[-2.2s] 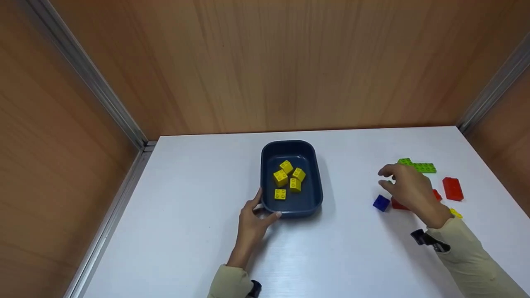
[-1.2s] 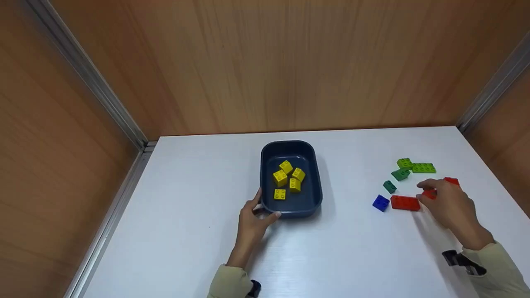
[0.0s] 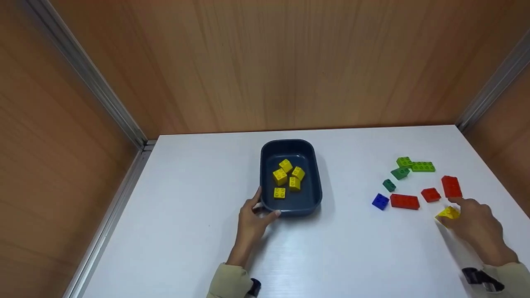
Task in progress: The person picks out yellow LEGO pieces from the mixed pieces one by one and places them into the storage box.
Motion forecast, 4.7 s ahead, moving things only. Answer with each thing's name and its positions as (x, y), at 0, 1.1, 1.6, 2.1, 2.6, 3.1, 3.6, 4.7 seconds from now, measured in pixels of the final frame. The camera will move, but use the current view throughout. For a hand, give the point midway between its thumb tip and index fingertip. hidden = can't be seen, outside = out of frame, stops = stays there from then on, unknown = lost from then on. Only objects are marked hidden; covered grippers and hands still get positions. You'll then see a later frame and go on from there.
yellow 2x3 LEGO brick: (448, 214) (447, 214) (444, 207) (432, 200) (406, 191) (382, 189) (368, 186) (332, 172)
right hand: (446, 213) (445, 216) (442, 210) (428, 204) (398, 192) (375, 190) (362, 187) (326, 173)

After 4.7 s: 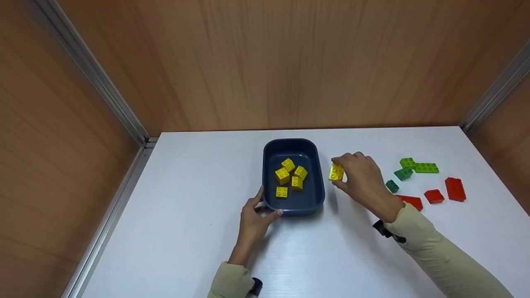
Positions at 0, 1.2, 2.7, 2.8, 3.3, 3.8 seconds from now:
yellow 2x3 LEGO brick: (336, 172) (301, 177) (290, 194) (290, 194) hidden hidden
right hand: (329, 173) (295, 175) (290, 192) stops

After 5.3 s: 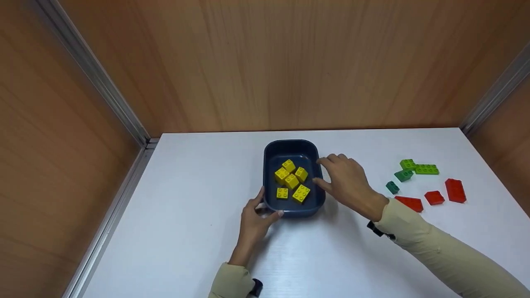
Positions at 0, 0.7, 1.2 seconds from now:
right hand: (312, 172) (338, 176) (344, 181)

